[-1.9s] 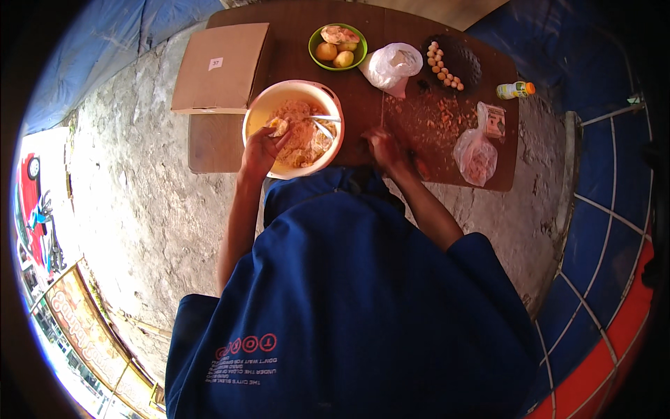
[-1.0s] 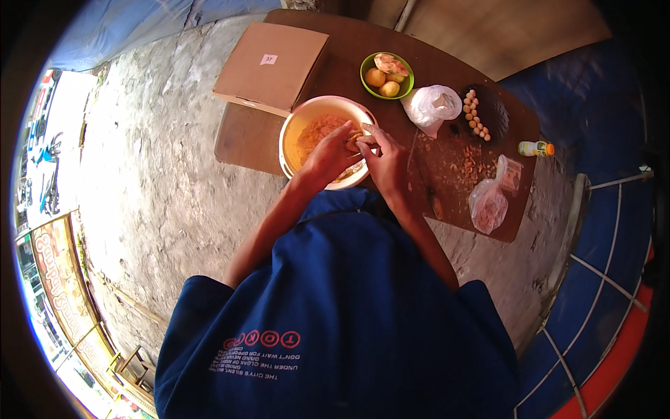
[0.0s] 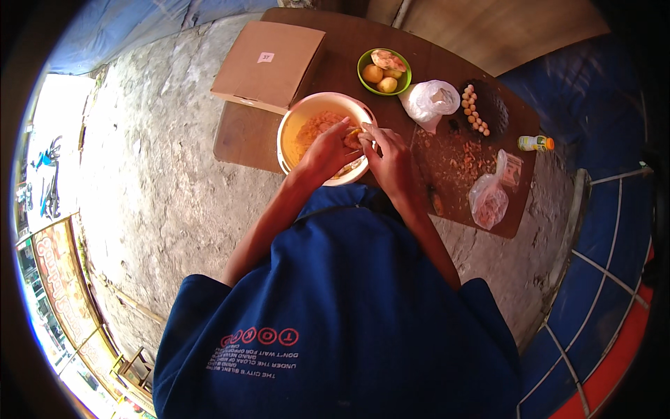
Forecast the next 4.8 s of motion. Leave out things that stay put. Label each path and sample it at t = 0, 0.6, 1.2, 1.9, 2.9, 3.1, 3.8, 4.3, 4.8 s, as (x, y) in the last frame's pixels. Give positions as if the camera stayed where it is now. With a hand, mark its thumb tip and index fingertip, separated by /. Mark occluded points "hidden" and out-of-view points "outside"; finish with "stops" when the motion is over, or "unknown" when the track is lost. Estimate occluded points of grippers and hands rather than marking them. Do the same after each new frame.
small orange dough ball: (354, 137) (355, 141) (349, 146) (340, 148) (348, 146) hidden hidden hidden (340, 143)
left hand: (342, 118)/(360, 122) (343, 120)/(362, 123) (331, 115)/(347, 125) (336, 110)/(360, 122) (349, 107)/(370, 119) (355, 116)/(372, 124) (336, 102)/(328, 133) (314, 92)/(364, 100) (319, 119)/(338, 111)
right hand: (366, 141)/(367, 123) (369, 142)/(371, 126) (356, 160)/(358, 136) (345, 165)/(346, 132) (357, 155)/(352, 145) (355, 151)/(355, 127) (369, 138)/(368, 125) (338, 133)/(332, 110) (351, 105)/(336, 105)

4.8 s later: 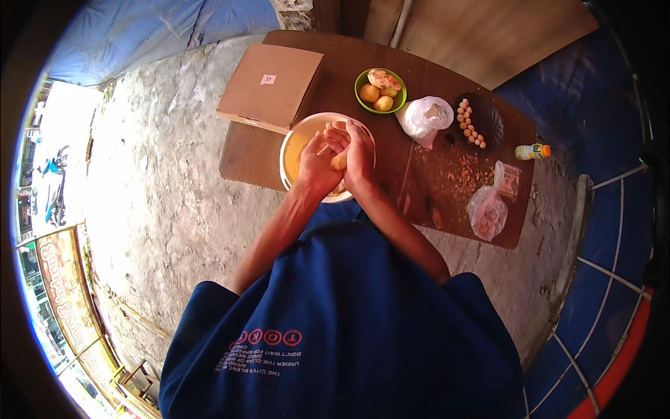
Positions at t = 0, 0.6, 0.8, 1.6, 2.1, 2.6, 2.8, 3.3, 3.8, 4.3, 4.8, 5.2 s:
small orange dough ball: (339, 160) (312, 155) (315, 153) (331, 147) (341, 142) (340, 149) (339, 152) hidden hidden hidden hidden hidden
left hand: (319, 138)/(337, 130) (305, 126)/(300, 149) (310, 124)/(301, 151) (321, 123)/(357, 134) (333, 120)/(348, 117) (331, 109)/(316, 143) (334, 112)/(363, 118) (346, 132)/(387, 136) (354, 136)/(385, 132) (346, 139)/(379, 129) (367, 165)/(384, 144) (365, 150)/(385, 136)
right hand: (347, 124)/(334, 124) (367, 129)/(350, 124) (363, 137)/(350, 129) (392, 110)/(393, 140) (368, 140)/(344, 131) (395, 135)/(361, 135) (375, 131)/(367, 100) (311, 144)/(327, 96) (314, 166)/(326, 108) (316, 161)/(324, 108) (309, 168)/(314, 113) (302, 175)/(303, 119)

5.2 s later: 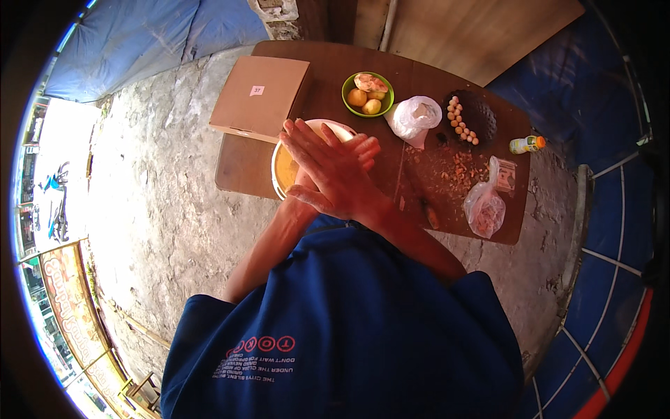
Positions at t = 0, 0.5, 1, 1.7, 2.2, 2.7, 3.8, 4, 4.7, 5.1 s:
small orange dough ball: hidden hidden (322, 160) hidden hidden hidden hidden hidden (351, 149) (349, 149)
left hand: (349, 153)/(369, 138) (322, 126)/(308, 158) (320, 121)/(349, 132) (313, 124)/(334, 138) (303, 120)/(326, 137) (302, 117)/(297, 152) (344, 142)/(379, 138) (344, 141)/(377, 138) (342, 125)/(369, 120) (338, 133)/(367, 117)
right hand: (288, 181)/(286, 127) (384, 126)/(372, 94) (329, 173)/(325, 150) (322, 170)/(320, 152) (318, 167)/(319, 149) (343, 157)/(338, 140) (310, 167)/(317, 117) (316, 160)/(323, 116) (367, 115)/(363, 79) (316, 146)/(321, 100)

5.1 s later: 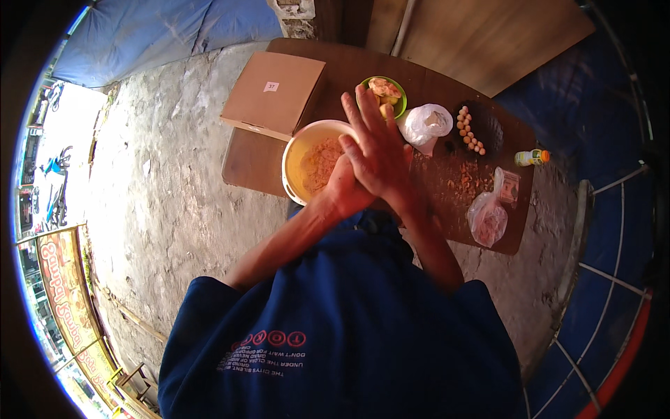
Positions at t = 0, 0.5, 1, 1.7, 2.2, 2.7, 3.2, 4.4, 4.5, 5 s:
small orange dough ball: (364, 151) (360, 150) (355, 150) (357, 144) (353, 141) (326, 158) hidden (341, 160) (344, 160) (364, 163)
left hand: (354, 135)/(384, 122) (349, 131)/(380, 121) (350, 136)/(371, 134) (346, 146)/(362, 134) (334, 132)/(357, 130) (326, 124)/(338, 135) (362, 161)/(392, 159) (339, 135)/(344, 142) (341, 136)/(351, 143) (350, 137)/(375, 148)
right hand: (334, 146)/(342, 101) (325, 165)/(328, 116) (362, 160)/(367, 135) (360, 162)/(361, 139) (364, 157)/(368, 126) (373, 147)/(376, 116) (313, 167)/(322, 117) (359, 165)/(361, 146) (358, 167)/(360, 147) (366, 172)/(365, 158)

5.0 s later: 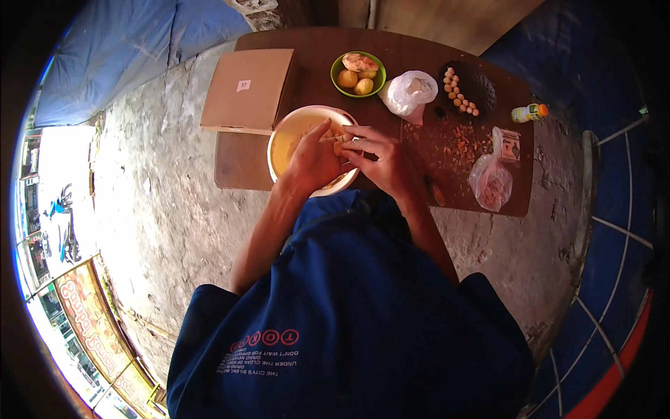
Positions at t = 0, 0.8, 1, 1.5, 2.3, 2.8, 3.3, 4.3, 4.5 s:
small orange dough ball: (340, 148) (322, 145) (343, 144) (418, 123) (481, 112) stops
left hand: (327, 121)/(355, 128) (312, 113)/(324, 124) (304, 113)/(344, 115) (309, 128)/(330, 133) (285, 170)/(292, 171) (290, 170)/(295, 172) (306, 173)/(303, 179) (304, 148)/(304, 148) (302, 146)/(302, 144)
right hand: (348, 156)/(344, 141) (351, 147)/(357, 118) (330, 149)/(335, 117) (404, 126)/(406, 118) (477, 120)/(483, 112) (479, 113)/(485, 103) (415, 154)/(415, 156) (393, 147)/(390, 151) (394, 141)/(391, 144)

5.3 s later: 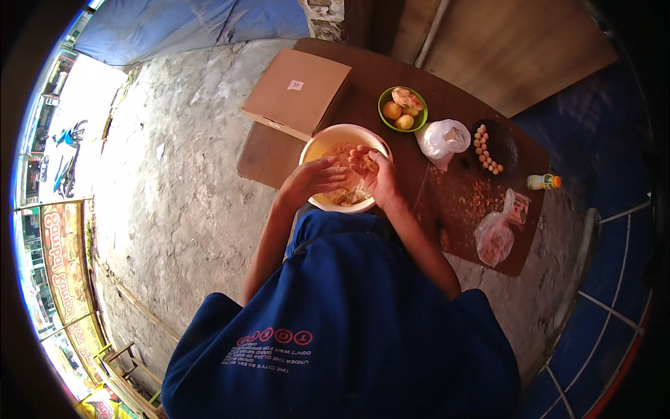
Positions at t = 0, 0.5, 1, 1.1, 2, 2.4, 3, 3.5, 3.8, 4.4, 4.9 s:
small lump of orange dough: (363, 166) (350, 162) (340, 162) (337, 162) hidden hidden hidden hidden hidden hidden hidden
pair of metal spoons: (371, 174) (371, 174) (371, 174) (371, 174) (371, 174) (365, 168) (355, 158) (369, 153) (371, 155) (374, 159) (377, 162)
left hand: (325, 160)/(338, 161) (340, 143)/(366, 147) (333, 127)/(325, 155) (328, 125)/(332, 133) (323, 140)/(324, 148) (312, 177)/(311, 173) (307, 171)/(307, 169) (308, 171)/(306, 169) (307, 173)/(306, 168) (303, 172)/(303, 167) (300, 172)/(300, 167)
right hand: (372, 149)/(361, 149) (357, 145)/(347, 162) (381, 152)/(374, 138) (370, 159)/(364, 139) (366, 152)/(368, 141) (359, 170)/(362, 167) (364, 161)/(363, 154) (371, 158)/(370, 154) (348, 163)/(347, 162) (353, 148)/(350, 144) (328, 190)/(328, 188)

